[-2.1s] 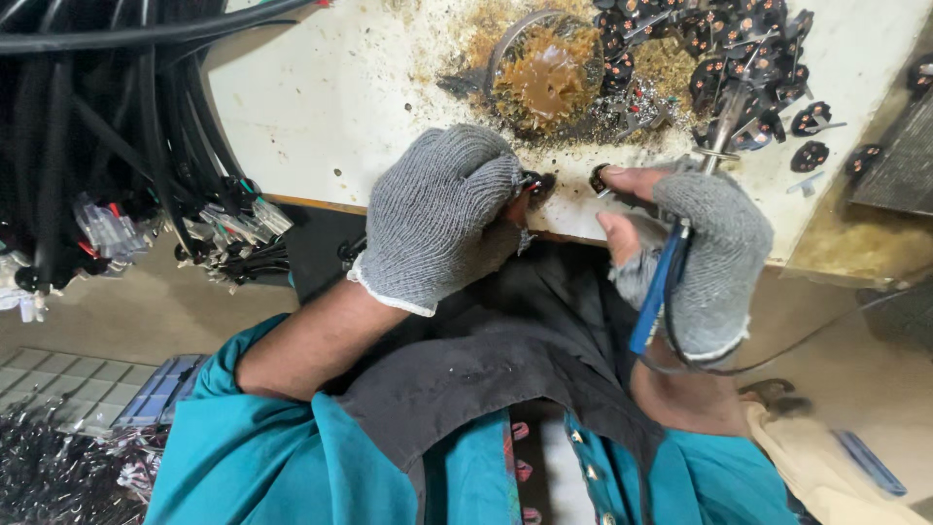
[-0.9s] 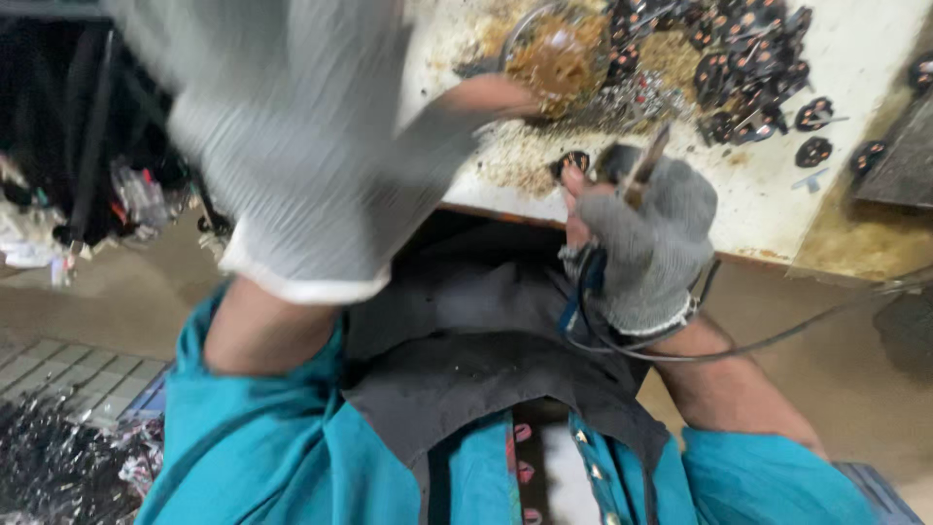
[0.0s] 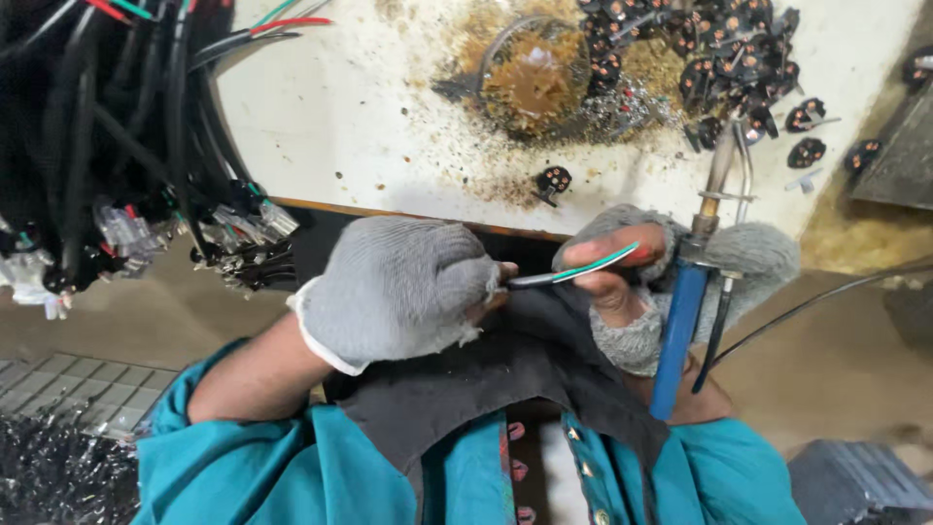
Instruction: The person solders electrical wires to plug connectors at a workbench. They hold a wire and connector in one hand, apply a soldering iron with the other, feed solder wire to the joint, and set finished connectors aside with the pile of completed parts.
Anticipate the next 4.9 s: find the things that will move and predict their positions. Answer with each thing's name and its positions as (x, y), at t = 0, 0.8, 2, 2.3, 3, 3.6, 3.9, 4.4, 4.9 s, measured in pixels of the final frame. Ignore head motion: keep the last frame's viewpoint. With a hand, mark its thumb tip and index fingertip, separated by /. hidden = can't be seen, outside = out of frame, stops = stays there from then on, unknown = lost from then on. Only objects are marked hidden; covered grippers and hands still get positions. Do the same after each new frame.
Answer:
blue-handled soldering iron: (692, 270) (667, 275) (653, 271) (622, 224) (624, 256) (595, 283) (575, 280) (572, 276) (577, 283)
black three-wire cable: (513, 283) (512, 276) (469, 253) (423, 101) (491, 211) (500, 213) stops
left hand: (489, 309)/(491, 277) (534, 292)/(522, 271) (495, 252)/(477, 238) (468, 107)/(447, 88) (508, 222)/(496, 200) (513, 222)/(502, 196) stops
right hand: (563, 259)/(570, 230) (570, 277)/(570, 266) (550, 245)/(569, 236) (575, 181)/(592, 195) (557, 265)/(599, 235) (560, 279)/(573, 267) (549, 275)/(567, 281) (553, 265)/(561, 282) (559, 264)/(568, 289)

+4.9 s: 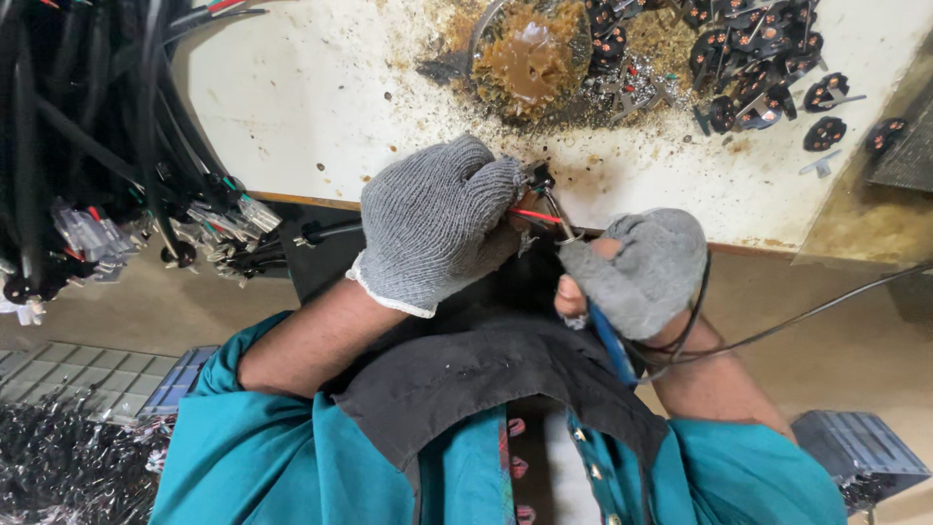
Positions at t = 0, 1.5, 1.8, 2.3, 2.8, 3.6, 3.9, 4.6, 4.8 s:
blue-handled soldering iron: (588, 280) (651, 227) (642, 230) (655, 257) (651, 243) (713, 233) (688, 241) (646, 255) (592, 243)
black three-wire cable: (507, 211) (509, 212) (512, 213) (512, 242) (499, 247) (416, 96) (424, 93) (505, 259) (503, 229)
round black plug connector: (538, 178) (540, 190) (533, 190) (530, 194) (517, 190) (467, 49) outside (571, 232) (523, 218)
left hand: (524, 222)/(509, 191) (521, 225)/(507, 196) (528, 218)/(520, 180) (513, 275)/(511, 233) (519, 273)/(508, 221) (450, 111)/(428, 107) (483, 93)/(448, 88) (528, 292)/(507, 267) (499, 249)/(487, 231)
right hand: (568, 260)/(577, 286) (561, 215)/(572, 187) (535, 219)/(545, 208) (553, 246)/(558, 238) (543, 253)/(555, 240) (622, 202)/(653, 216) (597, 195)/(610, 197) (556, 217)/(573, 200) (541, 210)/(552, 223)

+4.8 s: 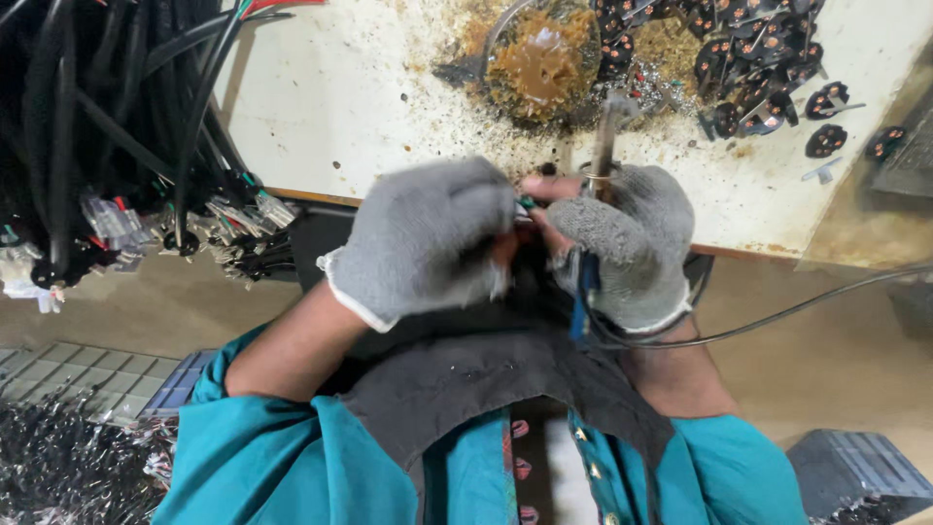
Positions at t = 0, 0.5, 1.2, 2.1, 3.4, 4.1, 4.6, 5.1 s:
blue-handled soldering iron: (593, 241) (593, 229) (590, 287) (591, 287) (618, 223) (847, 139) (761, 187) (646, 230)
black three-wire cable: (507, 226) (501, 205) (496, 209) (502, 210) (507, 209) (512, 200) (509, 200) (434, 223)
left hand: (502, 245)/(492, 227) (505, 212)/(501, 187) (506, 236)/(507, 181) (511, 227)/(512, 188) (510, 226)/(510, 192) (516, 226)/(515, 187) (515, 220)/(515, 187) (419, 246)/(414, 225)
right hand: (545, 208)/(555, 221) (538, 218)/(565, 224) (557, 288)/(574, 275) (569, 255)/(586, 276) (542, 214)/(541, 190) (732, 118)/(835, 93) (670, 153)/(738, 128) (558, 205)/(578, 186)

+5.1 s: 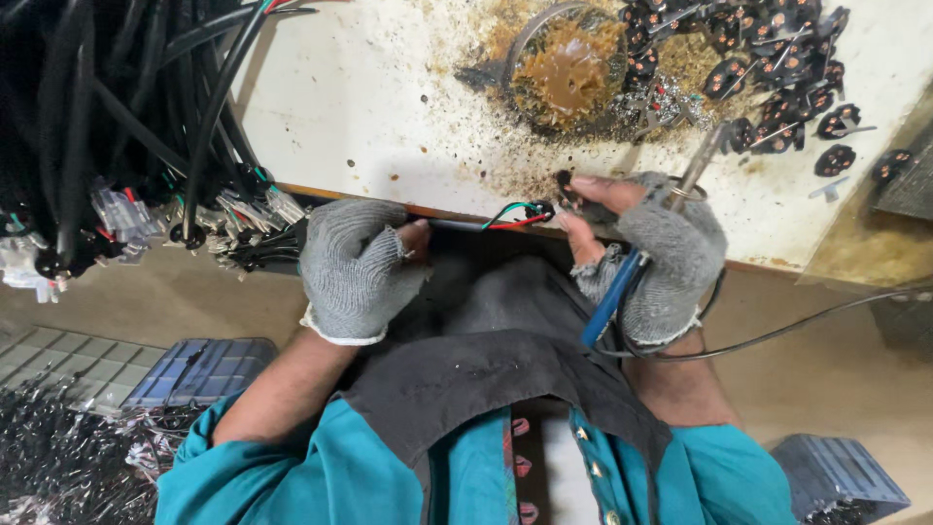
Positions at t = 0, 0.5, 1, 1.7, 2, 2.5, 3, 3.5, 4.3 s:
blue-handled soldering iron: (652, 241) (652, 229) (657, 230) (627, 242) (633, 237) (622, 236) (659, 265) (666, 264) (668, 252)
black three-wire cable: (437, 225) (451, 245) hidden hidden hidden hidden hidden hidden hidden
black three-wire cable: hidden hidden hidden hidden hidden outside (525, 239) (508, 260) (519, 248)
round black plug connector: (539, 211) (535, 250) hidden hidden hidden hidden hidden hidden hidden
round black plug connector: (570, 195) (571, 185) (576, 187) (563, 206) (580, 171) (579, 168) (576, 180) stops
left hand: (421, 246)/(418, 227) (429, 253)/(431, 231) (643, 181)/(749, 15) (538, 233)/(538, 203) (44, 67)/(5, 14) (53, 58)/(32, 40) (517, 266)/(519, 243) (527, 290)/(529, 249) (529, 264)/(532, 238)
right hand: (565, 212)/(586, 195) (582, 194)/(592, 193) (596, 201)/(608, 195) (569, 214)/(597, 217) (589, 205)/(586, 200) (579, 196)/(579, 203) (555, 268)/(574, 237) (575, 265)/(597, 246) (565, 249)/(587, 232)

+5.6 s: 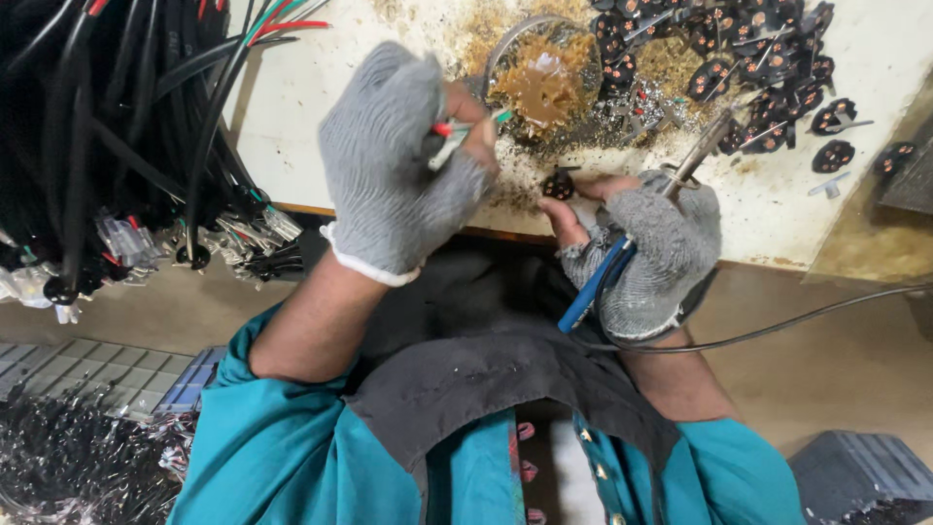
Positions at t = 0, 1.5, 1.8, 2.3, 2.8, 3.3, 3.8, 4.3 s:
blue-handled soldering iron: (641, 226) (604, 290) (601, 291) (585, 288) (597, 292) (592, 292) (644, 267) (679, 242)
black three-wire cable: (442, 131) (503, 210) stops
round black plug connector: (558, 185) (540, 193) stops
left hand: (480, 132)/(463, 131) (517, 229)/(513, 191) (521, 224)/(515, 181) stops
right hand: (552, 203)/(582, 195) (562, 288)/(580, 267) (559, 293)/(573, 268) (554, 263)/(579, 288) (567, 262)/(589, 272) (561, 266)/(576, 294) (598, 260)/(615, 245) (583, 192)/(597, 180)

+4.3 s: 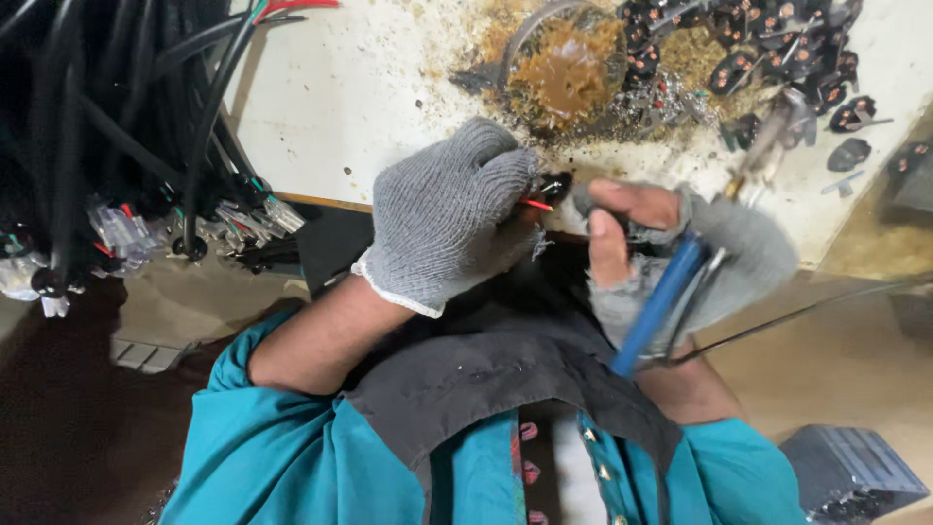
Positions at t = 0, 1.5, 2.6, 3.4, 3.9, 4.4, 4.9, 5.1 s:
blue-handled soldering iron: (697, 241) (664, 236) (723, 246) (685, 277) (617, 240) (620, 240) (613, 233) (622, 242)
black three-wire cable: (518, 203) (495, 235) (448, 111) (505, 267) (508, 218) (506, 216) (513, 210) (513, 209)
round black plug connector: (553, 187) (530, 156) (483, 2) (578, 237) (536, 205) stops
left hand: (533, 219)/(528, 177) (515, 259)/(514, 234) (509, 109)/(475, 116) (551, 297)/(539, 288) (518, 237)/(512, 213) (515, 232)/(512, 212) (519, 220)/(513, 197) (523, 213)/(518, 195)
right hand: (598, 187)/(615, 175) (554, 237)/(564, 224) (622, 209)/(643, 199) (558, 258)/(597, 224) (550, 193)/(558, 186) (593, 216)/(574, 207) (559, 210)/(562, 185) (552, 263)/(575, 199)

